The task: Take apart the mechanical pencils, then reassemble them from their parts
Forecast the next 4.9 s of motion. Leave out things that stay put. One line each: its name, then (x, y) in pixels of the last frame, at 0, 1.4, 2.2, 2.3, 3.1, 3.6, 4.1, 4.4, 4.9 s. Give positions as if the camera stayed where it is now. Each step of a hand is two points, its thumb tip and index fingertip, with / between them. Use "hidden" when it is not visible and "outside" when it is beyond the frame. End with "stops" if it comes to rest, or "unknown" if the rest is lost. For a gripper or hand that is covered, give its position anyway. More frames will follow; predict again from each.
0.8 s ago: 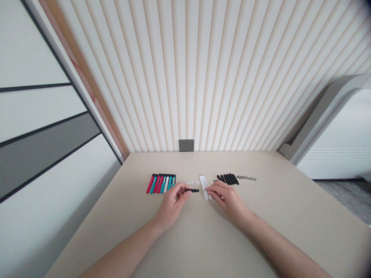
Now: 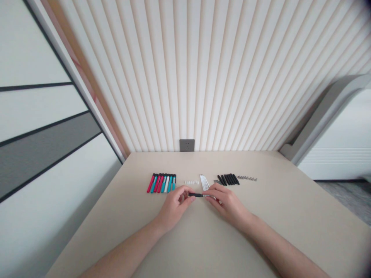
black pencil grip section: (195, 195) (194, 193) (192, 195) (191, 198) hidden hidden hidden hidden (188, 207)
white inner lead tube: (207, 195) (206, 192) (204, 195) (203, 198) (205, 206) (201, 206) stops
teal pencil barrel: (173, 184) (173, 184) (173, 184) (173, 184) (173, 184) (173, 184) (173, 184) (173, 179) (191, 185)
left hand: (194, 197)/(194, 195) (191, 195)/(192, 193) (191, 198)/(192, 196) (194, 202)/(195, 200) (194, 207)/(196, 206) (193, 205)/(193, 206) (191, 206)/(190, 208) (191, 207)/(191, 207) (192, 197)/(193, 187)
right hand: (209, 197)/(201, 195) (211, 192)/(208, 195) (209, 198)/(204, 197) (208, 200)/(204, 199) (196, 179)/(193, 179) (178, 182)/(169, 176) (176, 184)/(169, 180) (174, 182)/(170, 176) (201, 180)/(199, 181)

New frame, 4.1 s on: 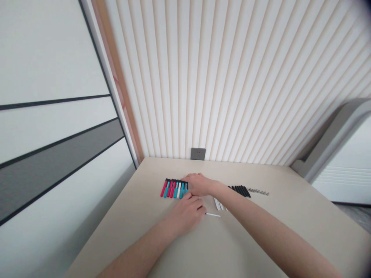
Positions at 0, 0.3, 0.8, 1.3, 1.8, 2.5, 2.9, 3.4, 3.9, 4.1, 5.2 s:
black pencil grip section: hidden hidden (202, 212) (202, 212) (202, 212) (202, 212) (202, 212) (205, 213) (204, 205) (203, 203) (206, 209)
white inner lead tube: (212, 215) (212, 215) (212, 215) (212, 215) (212, 215) (212, 215) (212, 215) (213, 214) (212, 208) (211, 205) hidden
teal pencil barrel: (186, 188) (186, 184) (206, 190) (196, 192) (200, 191) (204, 196) (205, 196) (213, 193) (231, 202) (229, 203) (215, 211)
left hand: (203, 213)/(202, 215) (203, 214)/(203, 214) (205, 203)/(206, 194) (201, 195)/(204, 192) (200, 196)/(199, 199) (202, 201)/(202, 199) (202, 201)/(202, 199) (208, 209)/(207, 198) (205, 209)/(204, 210) (205, 206)/(204, 207) (211, 214)/(209, 211)
right hand: (189, 190)/(181, 185) (186, 187)/(182, 181) (215, 187)/(212, 188) (203, 192)/(204, 195) (208, 192)/(209, 191) (217, 196)/(211, 190) (217, 196)/(211, 191) (216, 194)/(212, 192) (233, 204)/(224, 201) (231, 206)/(224, 203) (218, 215)/(212, 211)

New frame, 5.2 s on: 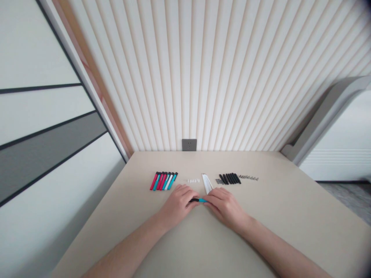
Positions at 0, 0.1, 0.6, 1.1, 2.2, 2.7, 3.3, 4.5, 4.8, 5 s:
black pencil grip section: (194, 200) (194, 200) (199, 195) (196, 195) (193, 193) (194, 189) (195, 191) (193, 189) stops
teal pencil barrel: (204, 201) (204, 201) (211, 197) (211, 197) (211, 194) (209, 191) stops
left hand: (201, 204)/(199, 201) (201, 203)/(199, 201) (196, 195)/(195, 199) (197, 198)/(196, 194) (195, 196)/(194, 195) (193, 191)/(193, 197) (193, 194)/(196, 190) (192, 191)/(192, 190) stops
right hand: (206, 204)/(202, 201) (206, 205)/(201, 201) (211, 199)/(206, 196) (211, 199)/(205, 197) (210, 196)/(210, 196) (214, 190)/(211, 192) (214, 190)/(213, 197) (225, 185)/(211, 184) (223, 190)/(213, 189) (222, 190)/(212, 188)

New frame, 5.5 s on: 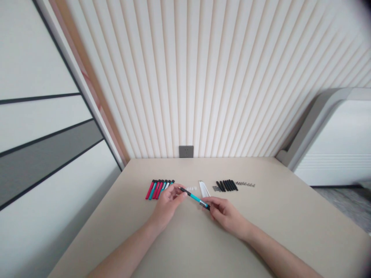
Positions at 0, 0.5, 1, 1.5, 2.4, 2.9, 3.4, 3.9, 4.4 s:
black pencil grip section: (185, 192) (184, 184) (193, 197) (195, 198) (197, 203) (198, 207) (198, 207) (206, 198) (208, 197)
teal pencil barrel: (199, 201) (178, 208) (185, 200) (185, 203) hidden hidden hidden (194, 199) (194, 196)
silver cone pencil tip: hidden hidden hidden (219, 185) (205, 203) (208, 201) (211, 199) (214, 197) (216, 198)
left hand: (186, 193)/(185, 190) (185, 190)/(188, 186) (188, 201)/(193, 198) (190, 202)/(194, 200) (192, 207)/(197, 204) (193, 209)/(197, 208) (194, 210)/(196, 207) (191, 206)/(193, 200) (185, 199)/(187, 197)
right hand: (208, 209)/(200, 205) (210, 202)/(204, 203) (240, 182)/(238, 179) (223, 186)/(220, 186) (206, 204)/(204, 204) (207, 208)/(200, 208) (206, 206)/(204, 211) (213, 201)/(210, 201) (214, 199)/(211, 196)

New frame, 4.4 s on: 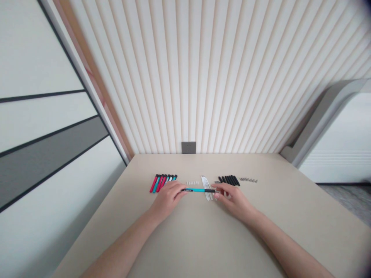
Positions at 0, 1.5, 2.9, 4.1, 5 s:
black pencil grip section: (209, 191) (210, 190) (193, 209) (198, 202) (282, 166)
teal pencil barrel: (195, 190) (196, 190) (191, 189) (195, 187) (275, 158)
silver cone pencil tip: (217, 192) (218, 191) (194, 217) hidden hidden
left hand: (187, 192)/(188, 190) (187, 193)/(189, 190) (195, 196)/(189, 175) (196, 195)/(188, 174) (192, 199)/(196, 198)
right hand: (215, 193)/(212, 190) (214, 194)/(211, 192) (200, 214)/(198, 218) (199, 212)/(202, 215) (282, 166)/(281, 170)

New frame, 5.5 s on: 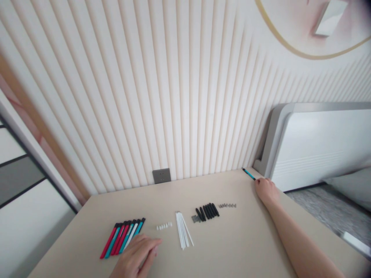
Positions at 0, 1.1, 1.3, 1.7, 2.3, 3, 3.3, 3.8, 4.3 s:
black pencil grip section: (257, 181) (252, 188) stops
teal pencil barrel: (249, 174) (244, 181) stops
teal pencil barrel: (139, 229) (143, 232) (146, 232) (165, 240) (173, 248) (175, 250) (175, 251) (165, 257) (158, 247)
right hand: (258, 181)/(257, 184) (192, 234)/(184, 242) (195, 240)/(187, 247) (176, 245)/(171, 243) (177, 247)/(172, 246) (180, 250)/(176, 241) (181, 249)/(182, 245) (175, 250)/(178, 250) (197, 221)/(192, 221)

